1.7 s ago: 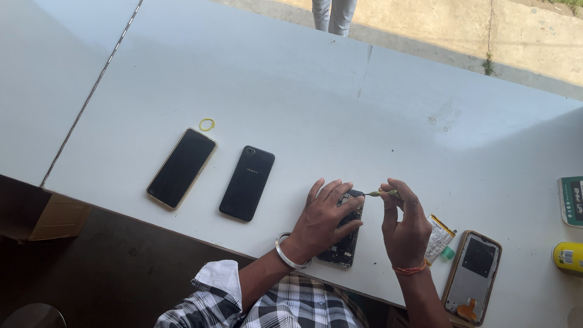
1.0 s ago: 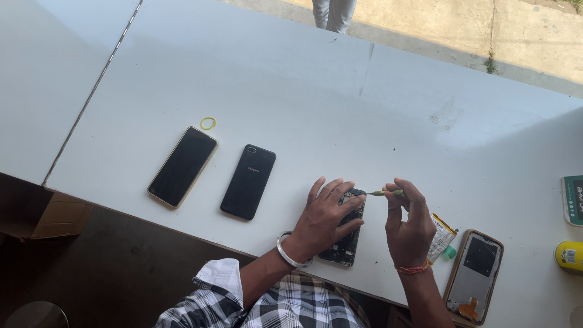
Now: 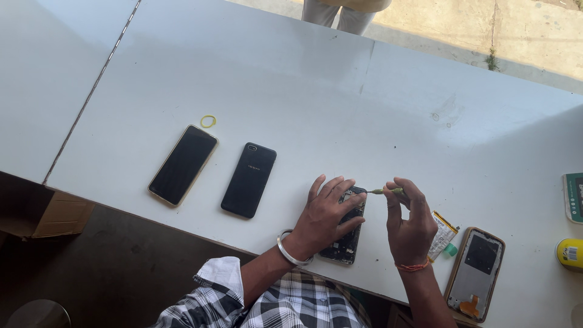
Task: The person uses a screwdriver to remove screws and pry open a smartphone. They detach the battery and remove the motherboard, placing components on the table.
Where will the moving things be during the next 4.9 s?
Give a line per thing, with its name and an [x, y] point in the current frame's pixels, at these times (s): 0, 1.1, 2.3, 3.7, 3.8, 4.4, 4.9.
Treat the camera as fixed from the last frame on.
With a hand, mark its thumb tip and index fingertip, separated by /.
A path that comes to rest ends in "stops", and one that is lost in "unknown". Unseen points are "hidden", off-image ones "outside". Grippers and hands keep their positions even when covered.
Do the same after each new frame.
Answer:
green precision screwdriver: [385, 191] [377, 180] hidden [373, 210] [368, 210] [362, 210] [358, 202]
left hand: [363, 222]/[364, 197] [387, 193]/[399, 158] [377, 198]/[386, 153] [343, 198]/[342, 183] stops
right hand: [386, 192]/[400, 180] [372, 187]/[376, 170] [371, 184]/[373, 174] [371, 216]/[372, 203] [366, 215]/[365, 202] [359, 214]/[362, 202] [360, 206]/[365, 206]

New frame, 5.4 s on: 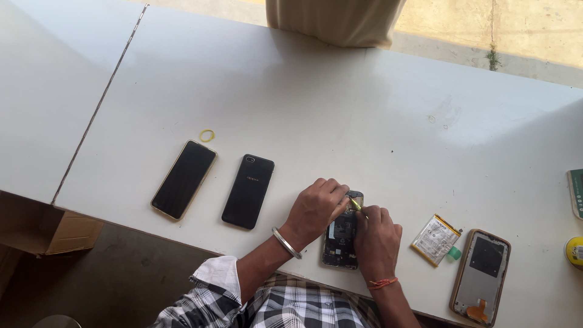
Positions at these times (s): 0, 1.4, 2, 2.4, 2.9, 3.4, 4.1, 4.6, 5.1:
green precision screwdriver: [359, 209] [399, 200] [382, 192] [382, 193] [382, 193] [382, 195] [379, 193] [375, 188] [375, 186]
left hand: [347, 201]/[345, 189] [368, 207]/[360, 188] [371, 204]/[359, 191] [371, 204]/[359, 191] [371, 204]/[360, 192] [370, 204]/[362, 194] [375, 212]/[361, 193] [373, 211]/[360, 192] [375, 198]/[370, 186]
right hand: [360, 212]/[364, 212] [399, 201]/[403, 196] [384, 193]/[396, 181] [386, 192]/[397, 181] [386, 193]/[398, 181] [384, 195]/[395, 183] [382, 193]/[389, 178] [376, 184]/[371, 171] [370, 185]/[376, 181]

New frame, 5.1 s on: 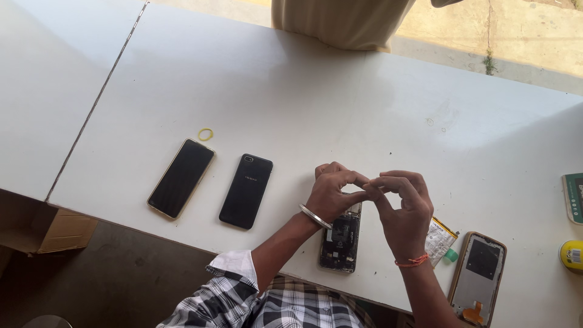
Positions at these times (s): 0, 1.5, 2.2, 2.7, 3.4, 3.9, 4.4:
green precision screwdriver: [373, 188] [383, 182] [386, 200] [370, 204] [357, 198] [352, 172] [352, 182]
left hand: [372, 199]/[368, 188] [385, 198]/[395, 137] [358, 186]/[359, 155] [351, 247]/[328, 194] [353, 248]/[332, 194] [351, 186]/[354, 180] [356, 193]/[360, 179]
right hand: [368, 187]/[374, 182] [377, 185]/[387, 188] [394, 202]/[407, 190] [367, 209]/[372, 199] [353, 201]/[355, 194] [345, 175]/[352, 168] [357, 180]/[360, 171]

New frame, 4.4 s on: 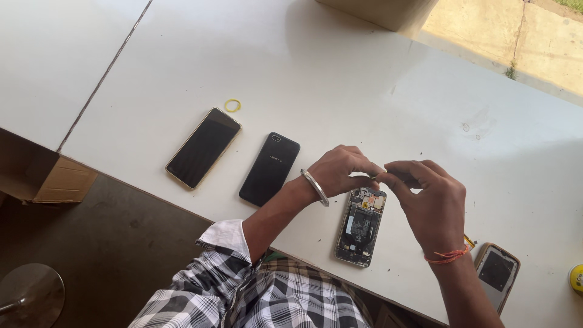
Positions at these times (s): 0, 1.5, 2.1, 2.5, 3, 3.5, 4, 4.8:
green precision screwdriver: [379, 177] [379, 177] [378, 175] [376, 175] [377, 181] [376, 180] [372, 206] [380, 210]
left hand: [375, 188]/[381, 175] [377, 187]/[386, 177] [377, 199]/[370, 169] [381, 194]/[371, 172] [376, 206]/[368, 172] [372, 199]/[377, 185] [358, 233]/[348, 182] [353, 229]/[359, 183]
right hand: [385, 176]/[389, 167] [380, 181]/[377, 169] [380, 179]/[380, 166] [377, 180]/[378, 167] [378, 182]/[378, 171] [378, 181]/[382, 171] [379, 216]/[375, 203] [381, 217]/[382, 206]

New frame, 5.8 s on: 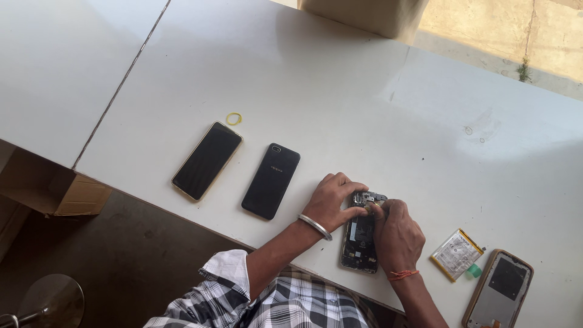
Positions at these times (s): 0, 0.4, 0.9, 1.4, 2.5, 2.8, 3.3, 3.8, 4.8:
green precision screwdriver: [375, 207] [393, 220] [409, 253] [405, 255] [416, 226] [418, 207] [408, 206] [405, 196] [403, 197]
left hand: [365, 216]/[365, 189] [364, 214]/[363, 190] [367, 205]/[368, 188] [374, 201]/[369, 190] [379, 206]/[377, 194] stops
right hand: [374, 205]/[388, 209] [386, 217]/[400, 220] [372, 222]/[384, 204] [371, 221]/[379, 202] [414, 231]/[422, 228] [415, 204]/[428, 201] [403, 205]/[417, 202] [403, 192]/[414, 182] [405, 193]/[417, 178]

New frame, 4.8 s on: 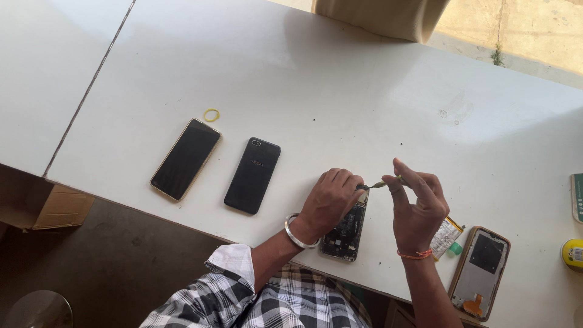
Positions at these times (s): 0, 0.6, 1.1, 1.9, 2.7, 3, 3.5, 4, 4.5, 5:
green precision screwdriver: [384, 183] [389, 180] [387, 181] [387, 179] [388, 182] [396, 192] [407, 195] [386, 229] stops
left hand: [363, 192]/[358, 180] [362, 192]/[359, 180] [364, 193]/[360, 179] [364, 195]/[362, 178] [365, 192]/[363, 178] [365, 192]/[365, 180] [362, 190]/[365, 179] [365, 189]/[366, 185] [339, 206]/[339, 175] [344, 203]/[342, 178]
right hand: [386, 178]/[396, 163] [393, 175]/[400, 157] [393, 177]/[394, 165] [387, 172]/[394, 159] [386, 179]/[392, 168] [397, 187]/[410, 186] [418, 184]/[436, 176] [391, 198]/[408, 189] [362, 188]/[363, 178] [366, 191]/[366, 183]

